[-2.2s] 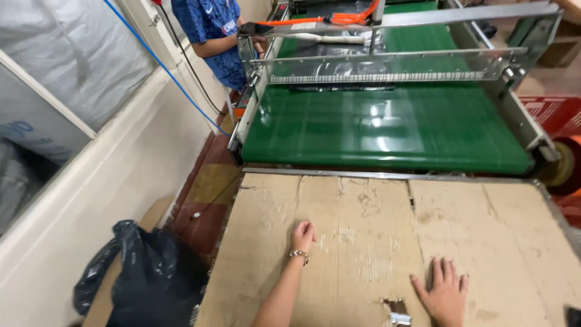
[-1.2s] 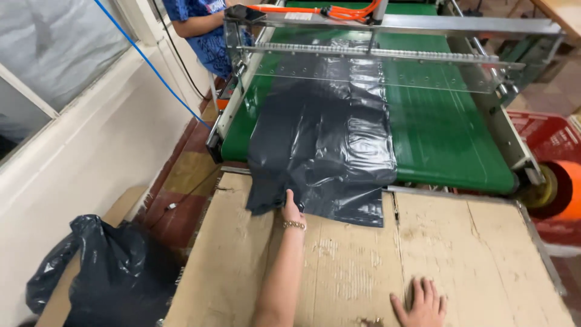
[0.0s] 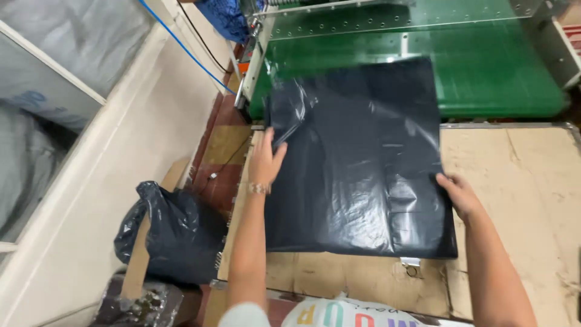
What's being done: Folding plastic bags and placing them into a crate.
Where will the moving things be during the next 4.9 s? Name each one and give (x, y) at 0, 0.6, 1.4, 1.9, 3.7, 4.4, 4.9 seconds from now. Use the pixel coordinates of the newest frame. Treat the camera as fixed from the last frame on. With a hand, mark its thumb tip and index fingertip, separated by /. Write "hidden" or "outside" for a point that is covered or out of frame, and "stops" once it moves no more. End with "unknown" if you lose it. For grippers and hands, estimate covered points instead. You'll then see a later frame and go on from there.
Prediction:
black plastic bag: (356, 163) (335, 174) (342, 182) (350, 140) (328, 156) (358, 169) (378, 126)
left hand: (283, 147)/(270, 131) (266, 237)/(260, 240) (345, 282)/(340, 252) (327, 210)/(323, 188) (257, 183)/(255, 177) (277, 165)/(277, 163) (269, 203)/(272, 201)
right hand: (438, 178)/(437, 179) (446, 241)/(453, 242) (361, 293)/(353, 260) (360, 224)/(363, 201) (445, 180)/(431, 174) (410, 165)/(412, 159) (457, 201)/(457, 200)

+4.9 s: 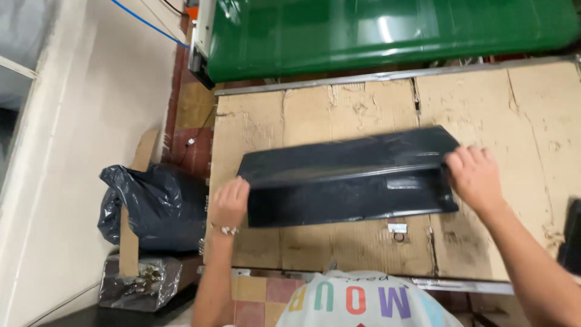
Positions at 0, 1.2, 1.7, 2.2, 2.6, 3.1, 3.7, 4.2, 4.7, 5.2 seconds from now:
black plastic bag: (347, 179) (347, 184) (343, 185) (351, 197) (375, 189) (378, 191) (381, 199) (457, 183) (491, 184) (499, 192)
left hand: (243, 186)/(246, 183) (303, 188)/(283, 169) (287, 199)/(268, 173) (324, 254)/(318, 247) (322, 187)/(318, 196) (331, 187)/(322, 191) (356, 183)/(354, 177) (366, 193)/(365, 181) (288, 195)/(289, 195) (292, 188)/(290, 196)
right hand: (449, 162)/(450, 161) (374, 186)/(393, 159) (386, 167)/(406, 138) (319, 260)/(314, 244) (377, 235)/(378, 234) (387, 233)/(388, 230) (392, 231)/(401, 225) (503, 172)/(500, 176) (529, 167)/(562, 158) (368, 187)/(378, 166)

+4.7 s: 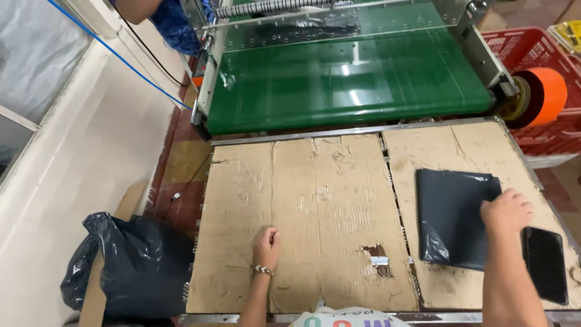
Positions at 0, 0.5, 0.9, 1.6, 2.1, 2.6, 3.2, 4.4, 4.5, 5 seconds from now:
right hand: (484, 201)/(507, 193) (352, 223)/(359, 203) (363, 216)/(360, 204) (369, 212)/(376, 198) stops

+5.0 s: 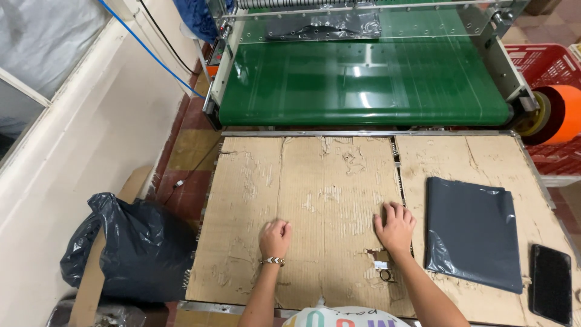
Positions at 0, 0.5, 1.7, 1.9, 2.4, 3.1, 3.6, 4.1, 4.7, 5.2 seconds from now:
black plastic bag: (323, 25) (323, 25) (330, 72) (327, 86) (313, 184) (317, 170) (312, 179) (311, 192) (326, 173) (330, 158)
left hand: (289, 225)/(285, 230) (290, 219)/(287, 222) (294, 133)/(305, 133) (299, 145)/(302, 145) (252, 231)/(251, 226) (249, 188)/(233, 185) (227, 242)/(225, 247) (319, 282)/(318, 255) (299, 212)/(291, 193) (319, 178)/(315, 160)
right hand: (377, 215)/(385, 205) (376, 216)/(384, 205) (379, 216)/(387, 204) (378, 217)/(387, 204) (413, 205)/(415, 198) (396, 200)/(404, 197) (420, 241)/(431, 223) (345, 285)/(335, 260) (353, 217)/(360, 195) (336, 176)/(343, 157)

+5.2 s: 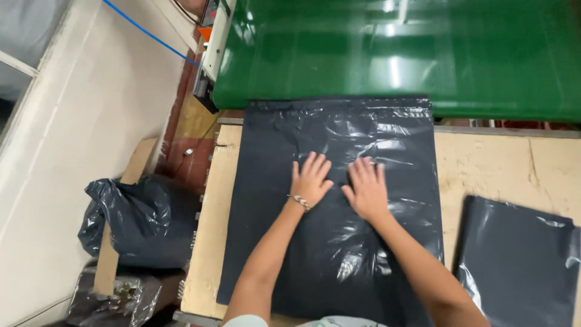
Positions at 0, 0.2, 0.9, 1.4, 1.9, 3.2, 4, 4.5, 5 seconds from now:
black plastic bag: (334, 209) (335, 207) (338, 223) (333, 229) (333, 230) (335, 236) (324, 244) (327, 244) (329, 244)
left hand: (328, 180)/(325, 158) (333, 185)/(331, 161) (297, 172)/(291, 154) (226, 187)/(228, 158) (302, 178)/(292, 153) (268, 174)/(264, 155) (223, 258)/(225, 258) (253, 286)/(245, 277) (266, 253)/(240, 237)
right hand: (349, 181)/(359, 158) (383, 148)/(403, 131) (421, 166)/(424, 162) (440, 200)/(422, 183) (344, 188)/(350, 158) (390, 183)/(396, 162) (431, 273)/(434, 280) (410, 288)/(412, 276) (363, 272)/(381, 238)

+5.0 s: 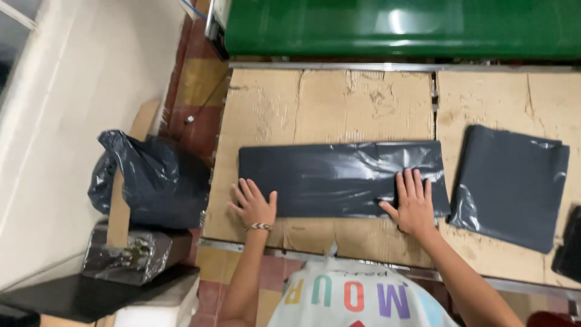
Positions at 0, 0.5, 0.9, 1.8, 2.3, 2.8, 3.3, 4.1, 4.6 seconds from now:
black plastic bag: (341, 180) (345, 179) (346, 185) (363, 186) (385, 195) (501, 173) (489, 173) (483, 172) (534, 191)
left hand: (281, 192)/(256, 176) (293, 179)/(270, 153) (290, 222)/(288, 222) (322, 177)/(312, 180) (381, 179)/(376, 175) (454, 151)/(444, 150) (448, 152)/(436, 151) (451, 155)/(433, 140) (529, 171)/(524, 154)
right hand: (374, 202)/(391, 171) (377, 166)/(402, 139) (311, 234)/(309, 205) (365, 231)/(367, 229) (383, 233)/(384, 225) (539, 206)/(569, 189) (536, 201)/(552, 184) (481, 204)/(490, 181) (535, 212)/outside

